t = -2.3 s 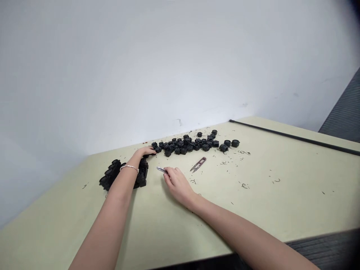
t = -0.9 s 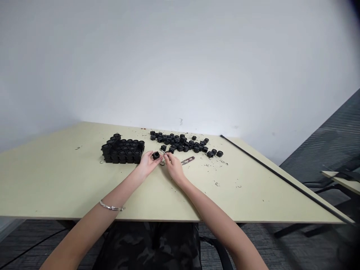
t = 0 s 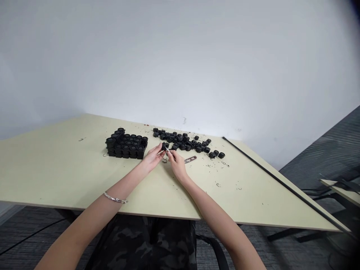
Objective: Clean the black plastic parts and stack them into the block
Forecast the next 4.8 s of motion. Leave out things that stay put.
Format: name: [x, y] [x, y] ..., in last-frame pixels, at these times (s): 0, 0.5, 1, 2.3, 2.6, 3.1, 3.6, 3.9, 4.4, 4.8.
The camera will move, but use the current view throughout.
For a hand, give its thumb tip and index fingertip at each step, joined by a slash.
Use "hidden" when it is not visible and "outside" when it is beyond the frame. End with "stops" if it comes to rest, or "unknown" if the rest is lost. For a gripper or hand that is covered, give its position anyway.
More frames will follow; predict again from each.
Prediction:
right hand: [169, 153]/[166, 154] [168, 153]/[167, 154] [165, 155]/[167, 146] [165, 155]/[166, 150] stops

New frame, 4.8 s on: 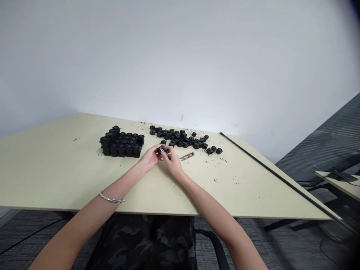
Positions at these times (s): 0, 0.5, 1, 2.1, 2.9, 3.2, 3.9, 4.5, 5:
right hand: [162, 152]/[163, 150] [162, 153]/[163, 150] [162, 153]/[162, 150] [162, 153]/[163, 150] [167, 148]/[167, 150] [163, 152]/[163, 150] [169, 148]/[170, 150] stops

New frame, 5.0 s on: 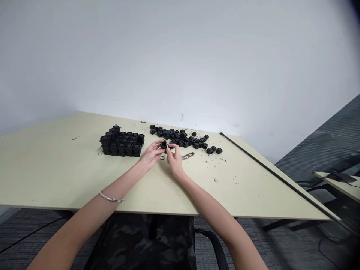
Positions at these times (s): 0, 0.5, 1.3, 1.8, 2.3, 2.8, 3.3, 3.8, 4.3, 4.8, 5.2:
small metal craft knife: [168, 149] [169, 149] [164, 149] [158, 152] [155, 152] [154, 152] [156, 151] [176, 145] [168, 147] [162, 152] [165, 149]
black plastic cap: [164, 145] [165, 145] [146, 117] [126, 126] [123, 129] stops
black plastic cap: hidden hidden hidden [169, 149] [169, 149] [169, 149] [169, 149] [169, 149] [162, 147] stops
left hand: [165, 150]/[163, 141] [163, 148]/[163, 140] [147, 122]/[146, 114] [122, 130]/[128, 127] [116, 131]/[124, 129] [115, 132]/[123, 129] [139, 134]/[146, 129] [167, 154]/[170, 151] [163, 152]/[162, 144] [160, 150]/[163, 142] [159, 150]/[161, 142]
right hand: [168, 148]/[168, 147] [168, 148]/[167, 147] [166, 149]/[160, 152] [159, 154]/[155, 155] [157, 154]/[154, 156] [157, 155]/[153, 156] [158, 154]/[154, 156] [178, 145]/[172, 149] [169, 146]/[165, 150] [163, 151]/[161, 147] [166, 149]/[161, 148]

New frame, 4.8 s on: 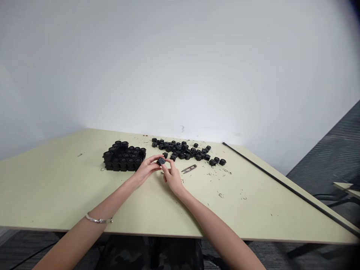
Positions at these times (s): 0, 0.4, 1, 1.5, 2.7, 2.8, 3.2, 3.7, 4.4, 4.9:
small metal craft knife: [163, 167] [166, 163] [167, 163] [166, 166] [168, 163] [170, 163] [168, 160] [166, 159] stops
black plastic cap: [161, 161] [160, 161] [161, 161] [162, 162] [151, 145] [149, 139] [139, 141] [134, 143] stops
left hand: [161, 165]/[164, 156] [160, 164]/[162, 155] [160, 163]/[164, 158] [160, 164]/[165, 159] [152, 147]/[150, 142] [150, 142]/[147, 135] [135, 143]/[138, 139] [129, 146]/[133, 141] [127, 146]/[132, 142] unknown

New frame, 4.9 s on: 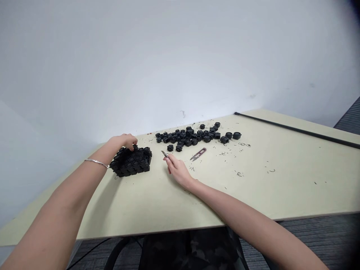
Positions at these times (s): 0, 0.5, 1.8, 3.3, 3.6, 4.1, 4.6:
small metal craft knife: [165, 154] [165, 155] [176, 148] [169, 159] [168, 159] [165, 159] [173, 172]
black plastic cap: [170, 148] [170, 148] [166, 157] [160, 157] [161, 155] [156, 153] [140, 140]
right hand: [167, 159]/[163, 162] [167, 158]/[163, 161] [178, 149]/[173, 153] [169, 158]/[171, 164] [166, 162]/[168, 160] [165, 160]/[167, 167] [167, 160]/[167, 164]

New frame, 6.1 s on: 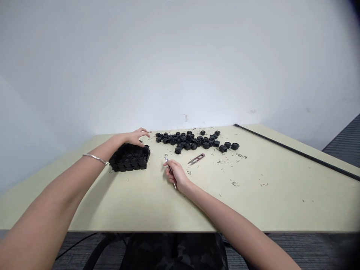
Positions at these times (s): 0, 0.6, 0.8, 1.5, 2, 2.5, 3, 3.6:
small metal craft knife: [170, 173] [180, 166] [180, 165] [170, 155] [167, 159] [169, 157] [171, 154] [168, 155]
black plastic cap: [178, 151] [178, 151] [172, 153] [162, 157] [162, 157] [161, 158] [160, 151] [146, 140]
left hand: [144, 146]/[150, 138] [179, 155]/[180, 151] [175, 157]/[175, 149] [166, 161]/[165, 153] [166, 161]/[164, 153] [166, 161]/[164, 154] [162, 154]/[158, 146] [146, 143]/[150, 139]
right hand: [167, 162]/[166, 164] [181, 157]/[179, 158] [182, 157]/[179, 157] [172, 157]/[171, 160] [165, 161]/[167, 162] [166, 158]/[165, 155] [172, 155]/[170, 157] [169, 156]/[166, 160]

